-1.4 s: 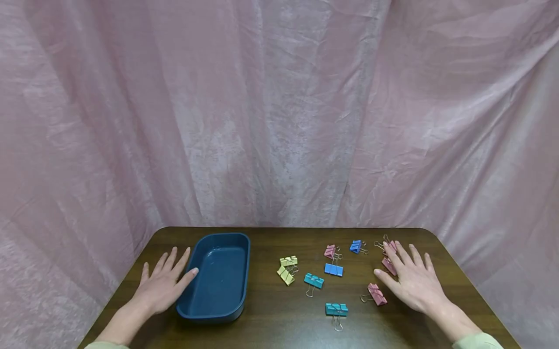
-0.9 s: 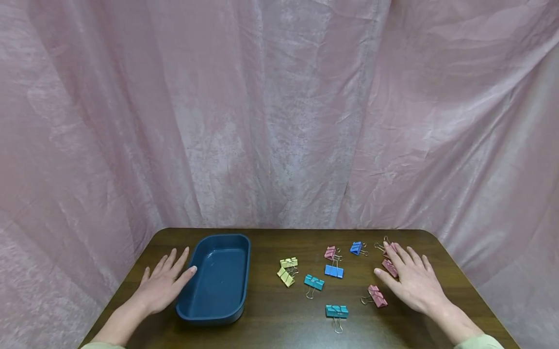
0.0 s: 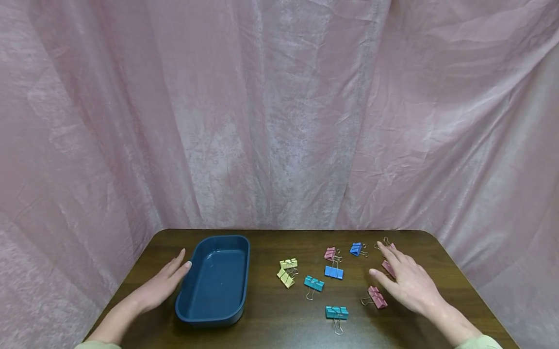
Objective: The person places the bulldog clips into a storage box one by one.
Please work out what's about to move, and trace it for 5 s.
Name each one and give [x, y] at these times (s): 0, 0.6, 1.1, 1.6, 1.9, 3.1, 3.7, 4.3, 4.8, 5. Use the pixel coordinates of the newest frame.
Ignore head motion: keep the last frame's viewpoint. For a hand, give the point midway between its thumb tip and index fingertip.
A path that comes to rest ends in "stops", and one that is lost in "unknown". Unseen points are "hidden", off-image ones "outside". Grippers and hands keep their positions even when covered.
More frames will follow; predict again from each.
dark blue storage box: [215, 279] [215, 279] [215, 279] [215, 279] [215, 280] [227, 276] [235, 274] stops
left hand: [186, 255] [184, 262] [188, 267] [189, 269] [189, 269] [201, 263] [209, 261] [209, 261] unknown
right hand: [371, 255] [364, 259] [362, 264] [361, 268] [364, 269] [394, 263] [397, 263] [389, 263] stops

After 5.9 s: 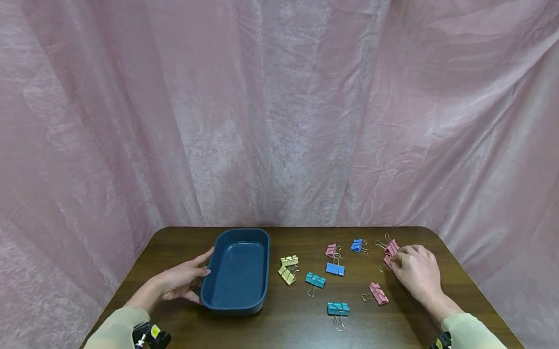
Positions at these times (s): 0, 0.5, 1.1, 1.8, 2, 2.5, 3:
pink bulldog clip: [389, 262] [389, 262] [390, 264] [375, 248] [370, 245] [363, 239] [349, 233]
right hand: [388, 261] [389, 260] [393, 256] [379, 241] [373, 238] [367, 232] [353, 226]

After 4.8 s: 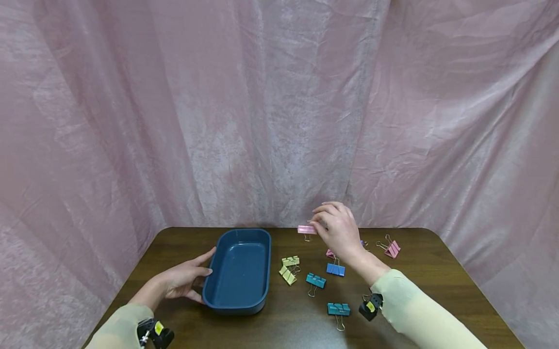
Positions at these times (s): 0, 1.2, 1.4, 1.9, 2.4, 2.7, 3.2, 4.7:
pink bulldog clip: [307, 230] [280, 234] [278, 236] [268, 239] [259, 244] [256, 246] [251, 251] [256, 274]
right hand: [309, 222] [281, 226] [278, 227] [269, 230] [258, 235] [255, 238] [251, 243] [245, 243]

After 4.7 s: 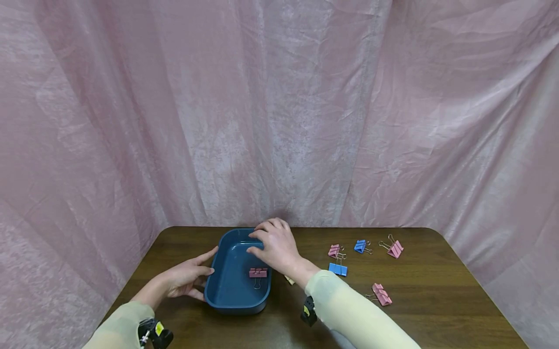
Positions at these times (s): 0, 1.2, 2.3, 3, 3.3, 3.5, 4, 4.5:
right hand: [247, 243] [259, 234] [282, 229] [306, 229] [312, 229] [317, 229] [328, 229] [344, 230]

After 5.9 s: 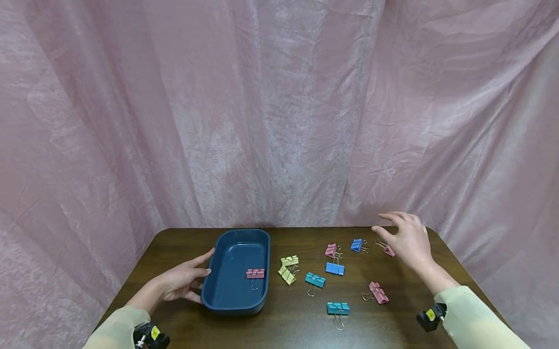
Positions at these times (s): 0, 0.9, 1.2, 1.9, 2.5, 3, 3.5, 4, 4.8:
right hand: [372, 221] [374, 224] [370, 231] [366, 242] stops

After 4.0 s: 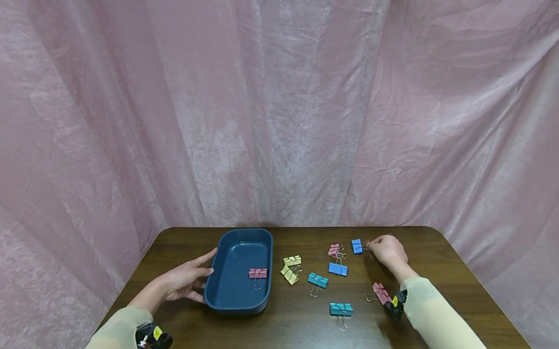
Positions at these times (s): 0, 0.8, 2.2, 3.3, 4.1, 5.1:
blue bulldog clip: [357, 246] [358, 245] [363, 238] [362, 236] [358, 232] [352, 230]
right hand: [366, 246] [368, 243] [371, 236] [371, 235] [367, 232] [360, 230]

